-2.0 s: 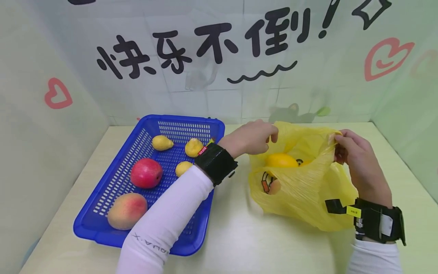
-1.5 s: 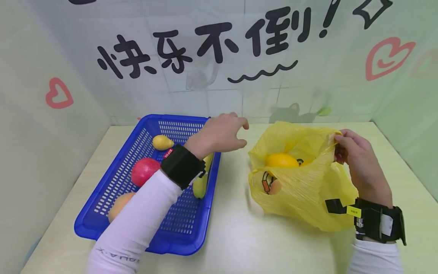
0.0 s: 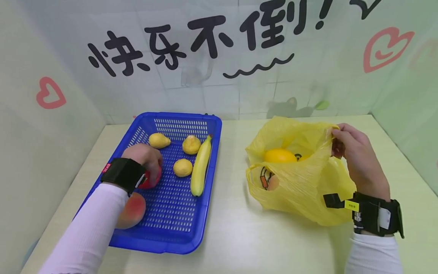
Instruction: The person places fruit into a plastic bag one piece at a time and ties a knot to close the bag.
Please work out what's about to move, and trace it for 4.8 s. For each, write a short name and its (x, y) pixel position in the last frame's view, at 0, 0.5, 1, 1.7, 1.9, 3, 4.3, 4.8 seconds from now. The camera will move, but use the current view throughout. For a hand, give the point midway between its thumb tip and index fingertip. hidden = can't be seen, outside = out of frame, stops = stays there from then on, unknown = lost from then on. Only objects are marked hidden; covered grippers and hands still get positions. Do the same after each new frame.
red apple: (147, 174) (146, 174) (154, 165) (208, 121) (218, 120) (241, 127) (289, 136) (291, 133)
left hand: (156, 176) (155, 177) (167, 165) (213, 123) (224, 120) (246, 127) (290, 130) (289, 125)

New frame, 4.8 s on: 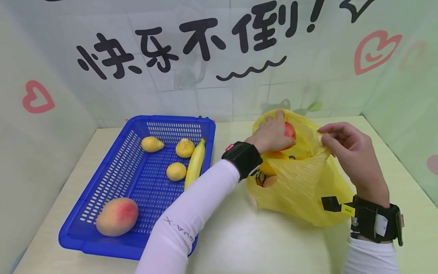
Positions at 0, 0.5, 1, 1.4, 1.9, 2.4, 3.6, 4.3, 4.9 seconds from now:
red apple: (284, 135) (286, 138) (288, 144) (292, 145) (294, 147) (287, 148) stops
left hand: (283, 127) (285, 133) (288, 140) (291, 142) (294, 142) (270, 129) (155, 164) (141, 198) (136, 212)

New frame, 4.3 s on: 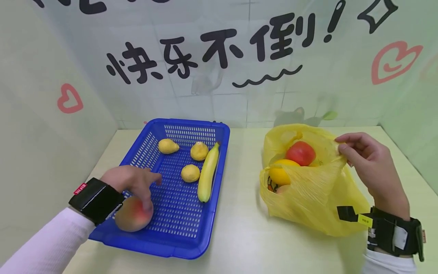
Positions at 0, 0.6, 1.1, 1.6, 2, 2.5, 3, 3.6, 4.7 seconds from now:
large peach: (133, 213) (133, 214) (133, 213) (142, 205) (150, 193) (169, 178) (208, 155) (238, 142) (302, 158)
left hand: (156, 196) (150, 210) (149, 215) (156, 203) (163, 186) (179, 171) (212, 149) (240, 136) (303, 158)

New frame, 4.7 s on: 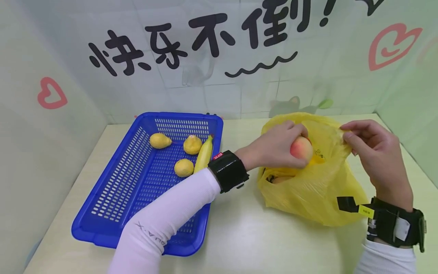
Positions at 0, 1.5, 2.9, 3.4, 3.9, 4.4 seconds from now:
large peach: (298, 151) (305, 163) (307, 168) (304, 165) (301, 161) (301, 161)
left hand: (298, 150) (309, 161) (308, 168) (311, 165) (293, 151) (243, 122)

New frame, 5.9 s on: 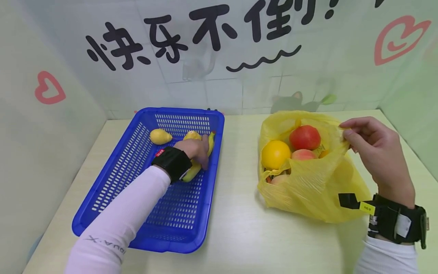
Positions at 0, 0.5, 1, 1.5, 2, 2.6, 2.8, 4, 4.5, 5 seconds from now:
banana: (200, 160) (199, 161) (197, 144) (207, 119) (233, 121) (260, 126) (267, 131) (302, 150) (305, 148) (300, 146)
left hand: (204, 150) (205, 148) (203, 131) (208, 108) (233, 111) (258, 120) (265, 125) (297, 147) (302, 150) (296, 149)

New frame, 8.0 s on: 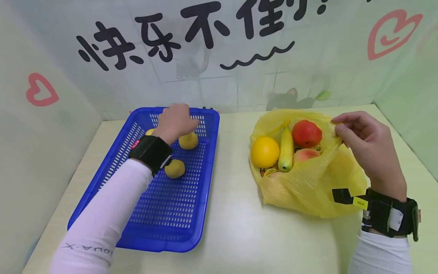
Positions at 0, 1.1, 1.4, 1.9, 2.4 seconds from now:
small yellow pear: (153, 135) hidden hidden (166, 131) (199, 113)
left hand: (189, 123) (165, 137) (165, 138) (168, 130) (197, 116)

